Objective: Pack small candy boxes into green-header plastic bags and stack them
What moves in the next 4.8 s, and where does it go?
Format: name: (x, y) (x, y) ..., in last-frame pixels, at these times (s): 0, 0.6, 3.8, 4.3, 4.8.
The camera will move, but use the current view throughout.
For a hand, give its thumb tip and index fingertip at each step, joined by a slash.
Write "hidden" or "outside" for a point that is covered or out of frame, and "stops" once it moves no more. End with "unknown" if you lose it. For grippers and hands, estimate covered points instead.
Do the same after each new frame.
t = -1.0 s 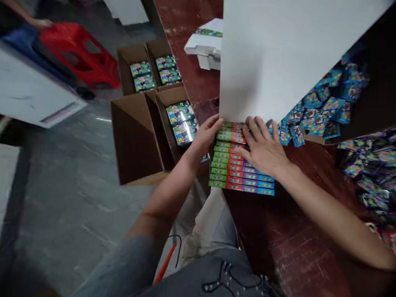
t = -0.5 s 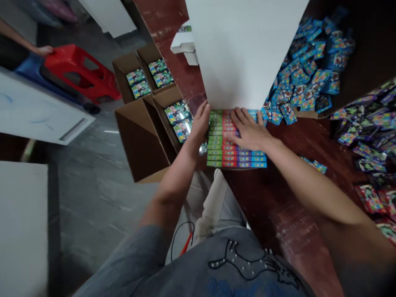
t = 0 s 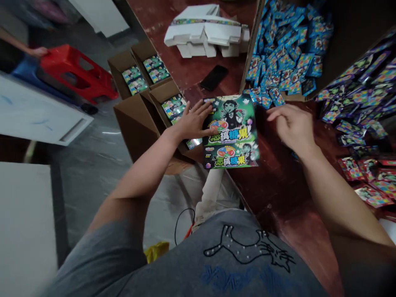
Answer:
green candy display box: (230, 130) (230, 120) (234, 123) (228, 118) (229, 117)
left hand: (217, 124)/(214, 106) (233, 146)/(237, 129) (238, 146)/(235, 127) (242, 154)/(236, 128) (240, 141)/(238, 129)
right hand: (273, 112)/(263, 115) (255, 143)/(242, 133) unknown

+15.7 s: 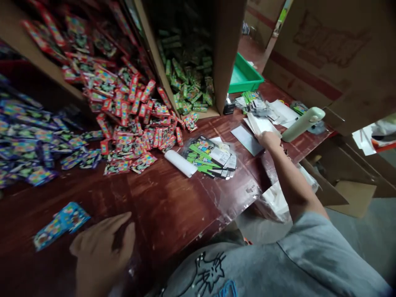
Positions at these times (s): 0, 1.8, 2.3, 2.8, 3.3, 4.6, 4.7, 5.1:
stack of green-header plastic bags: (255, 104) hidden hidden (245, 104) (261, 91) (153, 195) (156, 193) (153, 198)

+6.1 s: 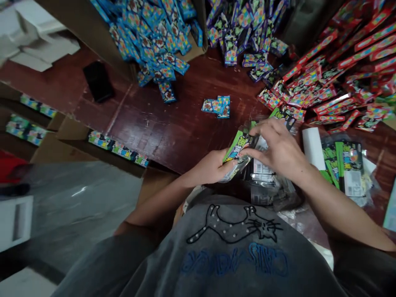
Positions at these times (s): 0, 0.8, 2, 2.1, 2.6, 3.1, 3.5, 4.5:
single green-header plastic bag: (239, 153) (216, 156) (190, 137) (193, 137) (187, 142) (181, 153) (179, 154) (186, 161)
small blue candy box: (224, 106) (224, 106) (217, 118) (216, 122) (213, 142) (207, 144) (203, 148) (211, 156)
small purple candy box: hidden hidden (255, 69) (255, 69) (255, 69) (238, 92) (217, 141) (222, 154)
left hand: (237, 163)/(244, 156) (213, 154)/(208, 144) (192, 153)/(188, 124) (194, 151)/(188, 124) (199, 156)/(200, 127) (207, 156)/(207, 137) (194, 166)/(188, 137) (200, 174)/(197, 144)
right hand: (241, 152)/(249, 139) (223, 150)/(226, 153) (216, 126)/(210, 101) (214, 131)/(208, 107) (218, 119)/(213, 88) (224, 107)/(239, 83) (211, 150)/(219, 127) (223, 167)/(221, 138)

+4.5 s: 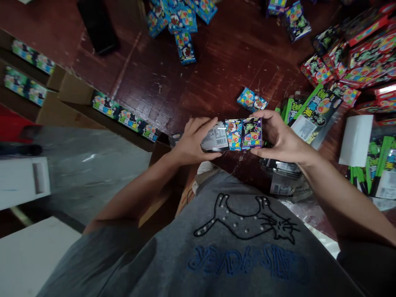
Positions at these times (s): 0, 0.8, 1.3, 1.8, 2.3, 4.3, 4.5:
single green-header plastic bag: (204, 138) (204, 136) (203, 137) (204, 138) (211, 145) hidden hidden
small blue candy box: (233, 134) (235, 139) (238, 149) (245, 131) (234, 145) hidden hidden
small purple candy box: (252, 133) (247, 144) (253, 150) (260, 135) (249, 148) hidden hidden
left hand: (218, 154)/(218, 119) (219, 155)/(221, 123) (215, 155)/(221, 125) (218, 155)/(221, 125) (225, 163)/(225, 130) (386, 105)/(393, 99) outside
right hand: (251, 149)/(252, 114) (238, 152)/(235, 129) (245, 158)/(234, 140) (249, 145)/(243, 123) (245, 162)/(240, 131) outside outside

